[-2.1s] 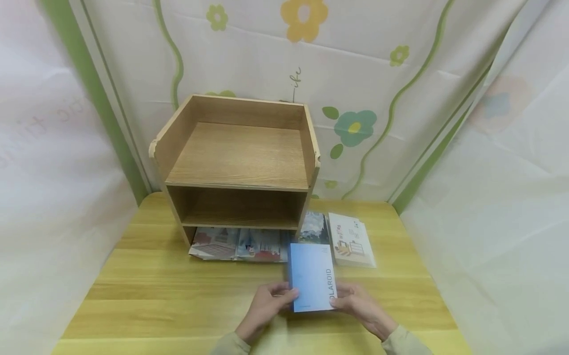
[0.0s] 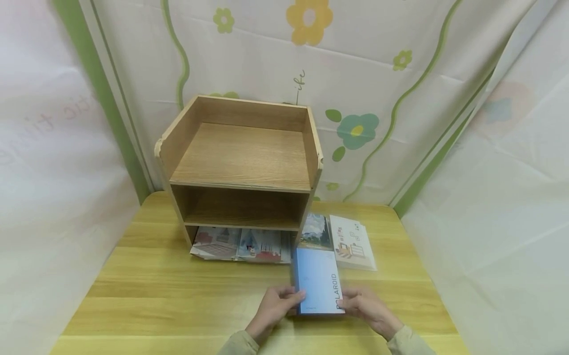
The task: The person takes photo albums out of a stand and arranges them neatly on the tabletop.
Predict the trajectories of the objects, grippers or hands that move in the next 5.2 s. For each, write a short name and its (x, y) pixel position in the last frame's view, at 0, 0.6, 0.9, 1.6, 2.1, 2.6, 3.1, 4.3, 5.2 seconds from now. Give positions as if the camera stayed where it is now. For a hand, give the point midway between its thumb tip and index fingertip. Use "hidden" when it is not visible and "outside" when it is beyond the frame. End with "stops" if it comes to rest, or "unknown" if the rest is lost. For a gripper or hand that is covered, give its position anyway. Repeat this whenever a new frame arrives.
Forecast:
blue Polaroid photo album: (318, 281) (322, 283) (323, 285) (323, 285) (328, 290) (335, 291) (341, 292) (348, 289) (355, 288)
left hand: (301, 296) (303, 298) (304, 300) (306, 301) (312, 306) (319, 307) (326, 307) (340, 306) (346, 304)
right hand: (335, 302) (338, 304) (339, 305) (344, 306) (350, 309) (358, 311) (364, 312) (373, 310) (380, 311)

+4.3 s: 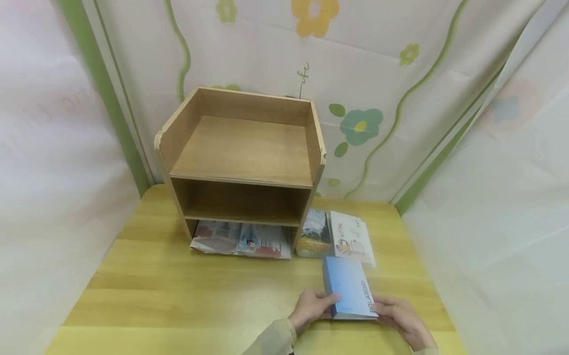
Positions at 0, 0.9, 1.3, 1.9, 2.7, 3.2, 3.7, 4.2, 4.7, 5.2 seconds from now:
blue Polaroid photo album: (349, 287) (355, 286) (362, 287) (365, 287) stops
left hand: (339, 303) (345, 301) (352, 301) (355, 305) (349, 304) (347, 297) (346, 291) (333, 291) (300, 295) (269, 283)
right hand: (372, 307) (379, 308) (385, 310) (389, 310) (390, 308) (393, 296) (379, 285) (366, 282) (343, 280) (322, 277)

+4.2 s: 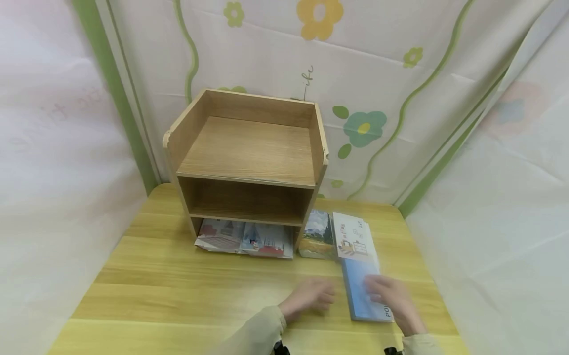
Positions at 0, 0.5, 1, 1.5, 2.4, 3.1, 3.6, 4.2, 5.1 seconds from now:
left hand: (335, 290) (302, 294) (271, 281) (244, 266) (240, 259) (242, 255) stops
right hand: (368, 282) (345, 280) (324, 276) (310, 266) (301, 257) (298, 257) (296, 255) (293, 255) (290, 255)

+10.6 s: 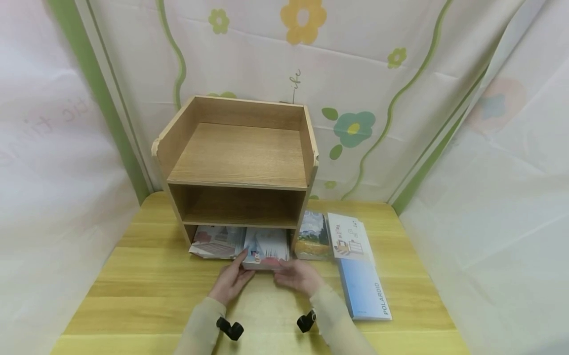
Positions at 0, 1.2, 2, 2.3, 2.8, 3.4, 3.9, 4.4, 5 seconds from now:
white album with blue tent illustration: (267, 248) (268, 250) (268, 251) (267, 251) (267, 254) (266, 257) (264, 261) (263, 266) (261, 271)
left hand: (246, 256) (247, 259) (247, 261) (246, 260) (245, 265) (244, 269) (241, 276) (241, 282) (239, 288)
right hand: (279, 266) (280, 266) (280, 268) (280, 268) (280, 273) (280, 276) (279, 285) (279, 289) (278, 295)

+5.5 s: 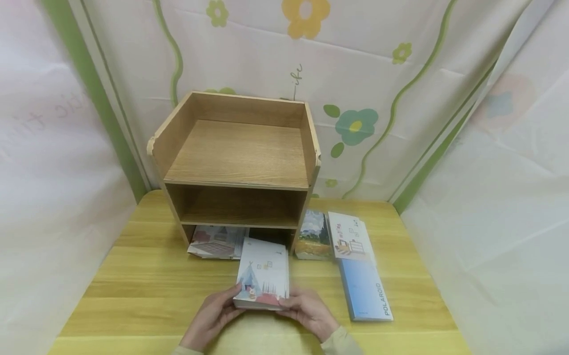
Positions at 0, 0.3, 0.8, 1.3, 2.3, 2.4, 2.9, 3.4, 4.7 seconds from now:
white album with blue tent illustration: (262, 273) (263, 276) (270, 280) (272, 281) (278, 283) (278, 283) (281, 284) (284, 285) (292, 289)
left hand: (240, 290) (242, 294) (248, 301) (251, 304) (256, 307) (257, 307) (260, 308) (263, 308) (272, 312)
right hand: (280, 299) (280, 304) (286, 310) (288, 312) (294, 317) (294, 317) (297, 318) (300, 318) (308, 320)

